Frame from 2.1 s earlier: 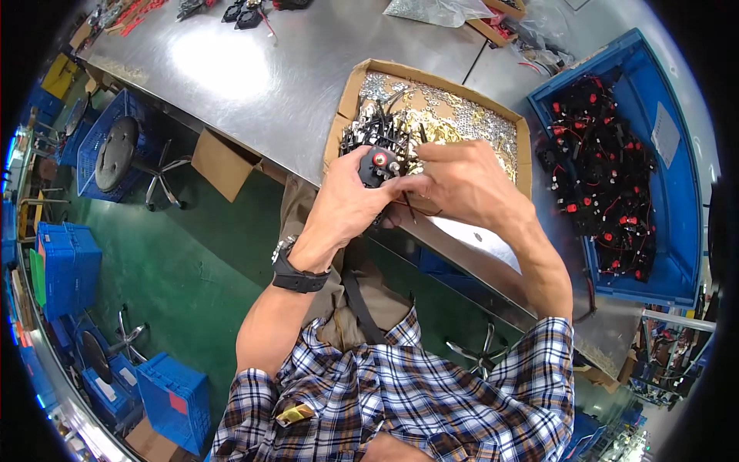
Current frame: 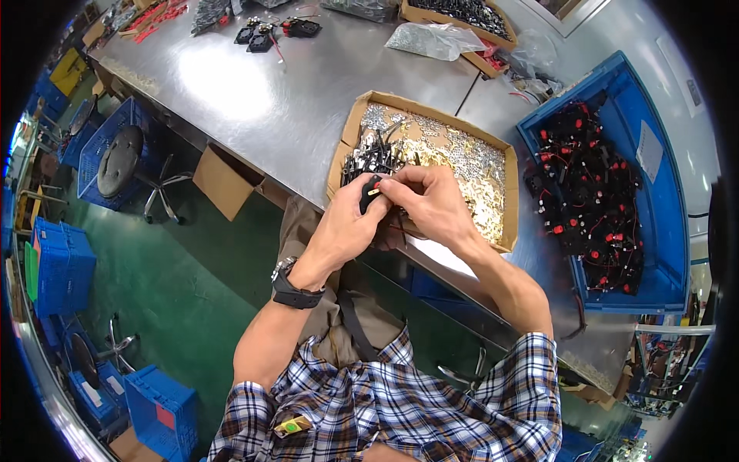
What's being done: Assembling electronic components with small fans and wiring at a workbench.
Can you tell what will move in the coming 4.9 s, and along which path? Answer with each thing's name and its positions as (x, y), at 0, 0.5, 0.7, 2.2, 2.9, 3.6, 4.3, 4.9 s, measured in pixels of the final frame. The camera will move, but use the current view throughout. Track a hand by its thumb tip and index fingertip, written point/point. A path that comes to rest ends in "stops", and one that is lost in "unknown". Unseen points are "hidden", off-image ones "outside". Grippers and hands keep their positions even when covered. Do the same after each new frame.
black fan assembly with red terminal and wires: (374, 196) (379, 202) (379, 198) (379, 196) (379, 193) (377, 196) (376, 195) (314, 170)
left hand: (390, 193)/(389, 187) (390, 195)/(396, 188) (390, 193)/(397, 186) (390, 194)/(394, 183) (389, 187)/(391, 184) (389, 194)/(393, 189) (390, 194)/(394, 191) (317, 144)/(327, 134)
right hand: (385, 184)/(387, 196) (418, 124)/(416, 121) (410, 123)/(410, 123) (388, 180)/(396, 183) (396, 207)/(392, 181) (383, 199)/(390, 186) (408, 201)/(402, 183) (499, 188)/(503, 176)

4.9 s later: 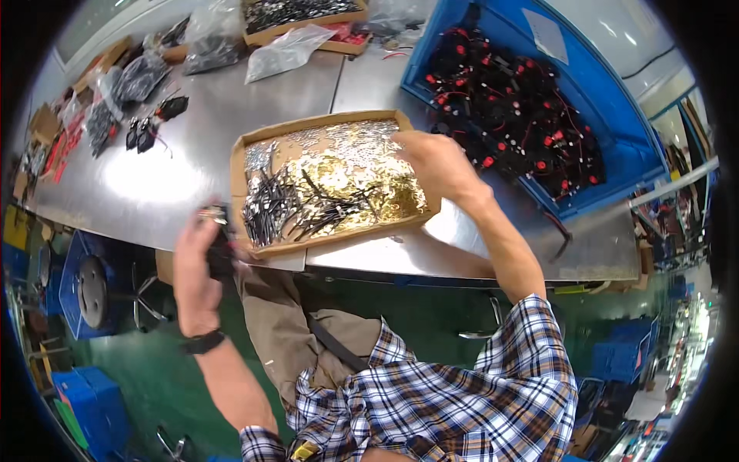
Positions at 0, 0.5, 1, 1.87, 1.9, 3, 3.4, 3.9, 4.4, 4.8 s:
black fan assembly with red terminal and wires: (217, 239) (171, 116) stops
black fan assembly with red terminal and wires: hidden hidden (435, 125) (316, 288) (318, 287) (331, 276) (315, 259) (301, 239) (302, 245) (277, 244)
short black wire with ring terminal: hidden hidden hidden hidden hidden (369, 189) (366, 193) (332, 224) (326, 237) (307, 256)
left hand: (208, 216)/(217, 200) (170, 153)/(142, 150) (298, 213)/(300, 187) (323, 288)/(331, 268) (326, 287)/(335, 268) (340, 277)/(350, 269) (327, 259)/(320, 233) (315, 240)/(299, 209) (319, 241)/(301, 216) (295, 236)/(285, 215)
right hand: (399, 158)/(399, 144) (417, 119)/(453, 105) (419, 147)/(441, 104) (366, 196)/(362, 192) (366, 196)/(362, 194) (373, 186)/(378, 176) (379, 186)/(377, 178) (352, 229)/(346, 224) (346, 246)/(353, 245) (313, 190)/(309, 185)

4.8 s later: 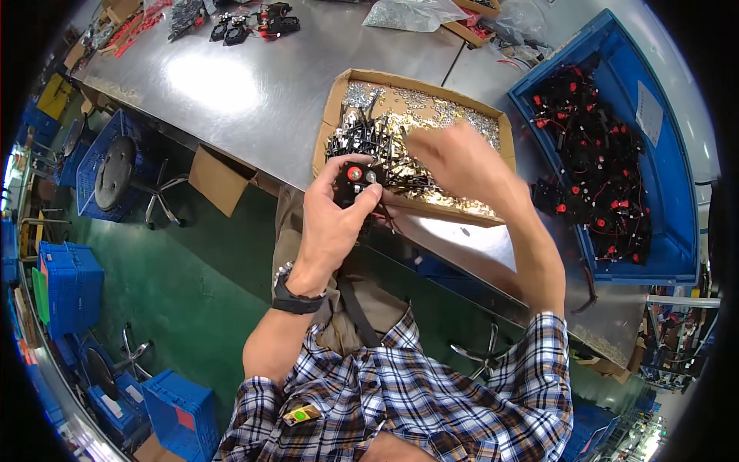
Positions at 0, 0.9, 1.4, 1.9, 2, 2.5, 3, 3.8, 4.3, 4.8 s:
black fan assembly with red terminal and wires: (359, 186) (366, 176) stops
right hand: (416, 151)/(411, 144) (377, 91)/(380, 93) (391, 154)/(394, 161) (394, 178)/(398, 178) (395, 179)/(399, 179) (394, 176)/(402, 177) (393, 172)/(399, 178) (403, 93)/(401, 93) (402, 101)/(396, 96) (390, 143)/(395, 143)

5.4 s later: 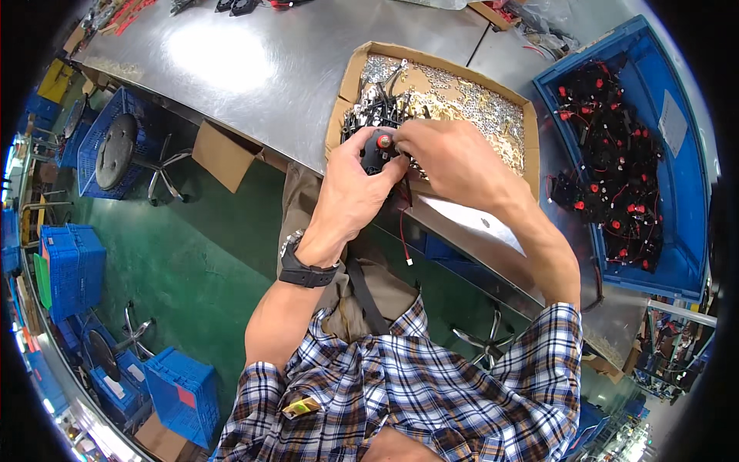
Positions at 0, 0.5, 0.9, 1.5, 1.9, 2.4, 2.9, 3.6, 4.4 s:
right hand: (407, 161)/(400, 137) (416, 164)/(415, 148) (412, 167)/(405, 145) (416, 174)/(414, 148) (413, 175)/(400, 138) (413, 157)/(405, 138) (411, 149)/(411, 146) (410, 152)/(409, 143) (415, 162)/(414, 144)

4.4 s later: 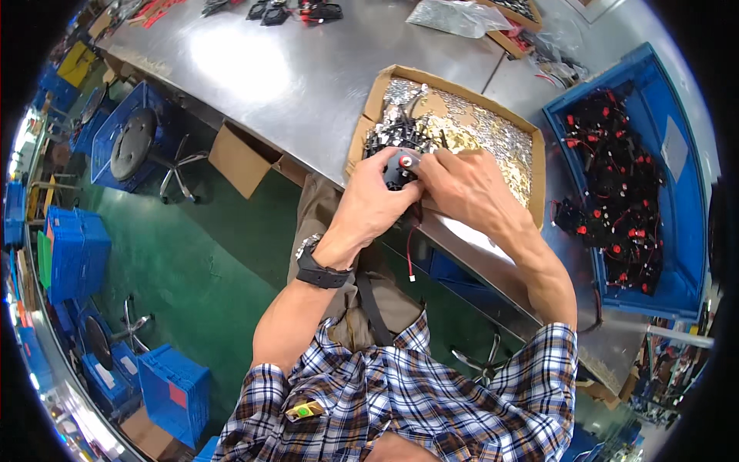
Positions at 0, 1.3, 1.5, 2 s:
black fan assembly with red terminal and wires: (402, 170) (402, 181) (400, 185) (393, 192)
short black wire with ring terminal: (419, 208) (410, 218) stops
small brass terminal tab: hidden (446, 136) (439, 143) (408, 174)
left hand: (420, 181)/(418, 162) (416, 193)/(417, 171) (418, 198)/(422, 177) (418, 186)/(422, 173)
right hand: (428, 183)/(429, 166) (453, 147)/(448, 137) (428, 171)/(420, 156) (428, 191)/(419, 177)

